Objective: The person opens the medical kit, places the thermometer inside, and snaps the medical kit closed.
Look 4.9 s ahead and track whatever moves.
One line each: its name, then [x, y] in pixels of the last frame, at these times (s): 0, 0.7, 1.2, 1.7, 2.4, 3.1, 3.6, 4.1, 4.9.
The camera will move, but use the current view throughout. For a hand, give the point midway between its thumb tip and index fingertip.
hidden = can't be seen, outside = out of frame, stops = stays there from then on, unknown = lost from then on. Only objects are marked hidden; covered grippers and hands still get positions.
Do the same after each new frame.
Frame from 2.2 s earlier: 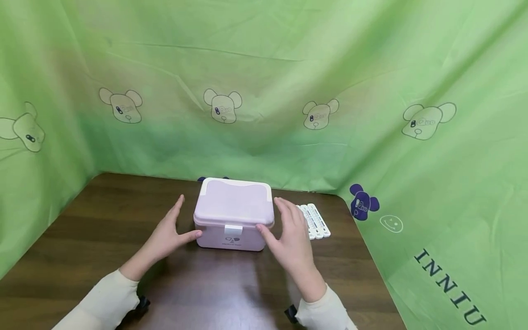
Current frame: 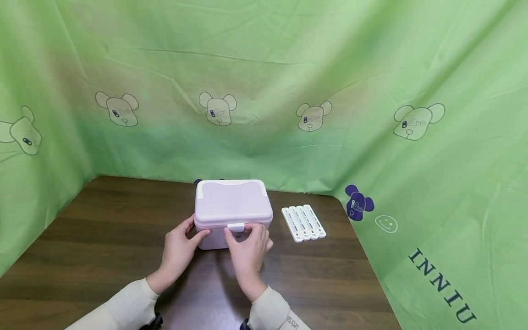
left hand: [218, 222] [217, 222] [216, 222] [214, 221] [211, 222] [211, 222] [209, 216] [210, 218] [210, 198]
right hand: [249, 229] [249, 229] [246, 229] [245, 230] [244, 243] [251, 245] [280, 231] [281, 228] [286, 209]

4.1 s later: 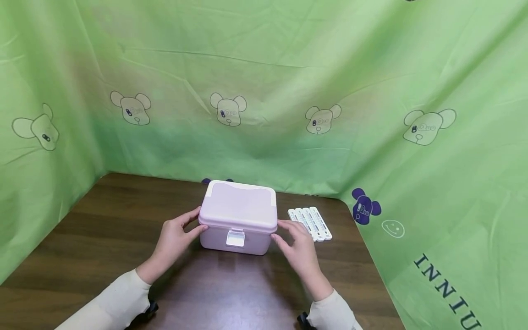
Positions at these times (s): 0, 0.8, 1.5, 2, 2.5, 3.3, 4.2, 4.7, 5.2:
left hand: [219, 218] [220, 198] [227, 160] [229, 161] [231, 159] [229, 171] [229, 179] [227, 180] [220, 208]
right hand: [288, 229] [295, 210] [295, 176] [291, 178] [289, 178] [285, 181] [284, 188] stops

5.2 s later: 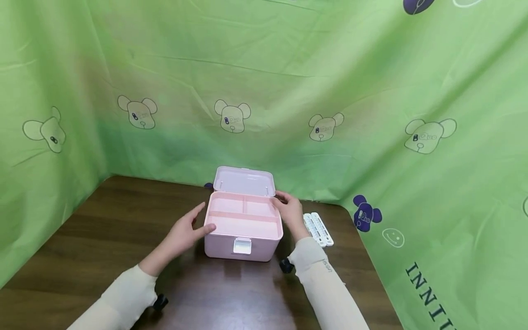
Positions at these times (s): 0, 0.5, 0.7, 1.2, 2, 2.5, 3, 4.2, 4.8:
thermometer in white case: [323, 229] [323, 229] [323, 229] [323, 229] [323, 229] [323, 229] [324, 228] [329, 229] [337, 224]
left hand: [224, 213] [229, 228] stops
right hand: [286, 195] [291, 197] [300, 201] [339, 224] [347, 226] [348, 238] [344, 240] [351, 243] [363, 238]

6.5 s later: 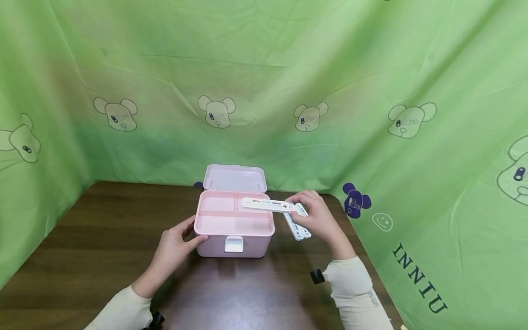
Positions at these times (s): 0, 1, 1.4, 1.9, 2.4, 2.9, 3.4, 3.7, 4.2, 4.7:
thermometer in white case: [268, 205] [245, 213] [239, 216] [231, 216] [226, 216] stops
right hand: [302, 208] [279, 212] [273, 214] [266, 214] [262, 217] [258, 219] [257, 221] [256, 219] [257, 222] [264, 214]

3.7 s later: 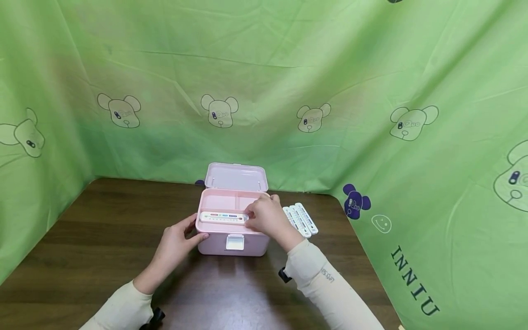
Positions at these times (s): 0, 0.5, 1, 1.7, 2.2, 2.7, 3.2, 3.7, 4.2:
right hand: [259, 219] [259, 222] [266, 214] [311, 201] [329, 206] [333, 213] [330, 221] [329, 227] [326, 227]

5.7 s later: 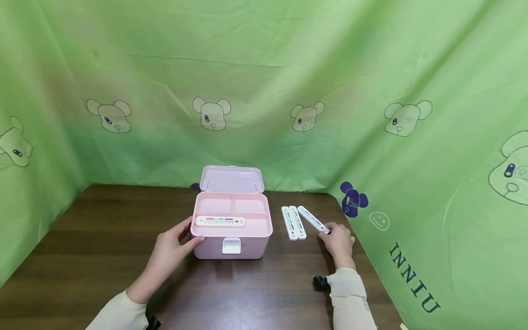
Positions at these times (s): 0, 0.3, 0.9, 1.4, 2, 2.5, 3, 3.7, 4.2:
thermometer in white case: [314, 220] [318, 220] [314, 209] [305, 197] [290, 200] [278, 214] [270, 223] [258, 226] [245, 227]
right hand: [337, 230] [342, 229] [339, 220] [335, 206] [322, 202] [310, 210] [300, 217] [291, 220] [281, 223]

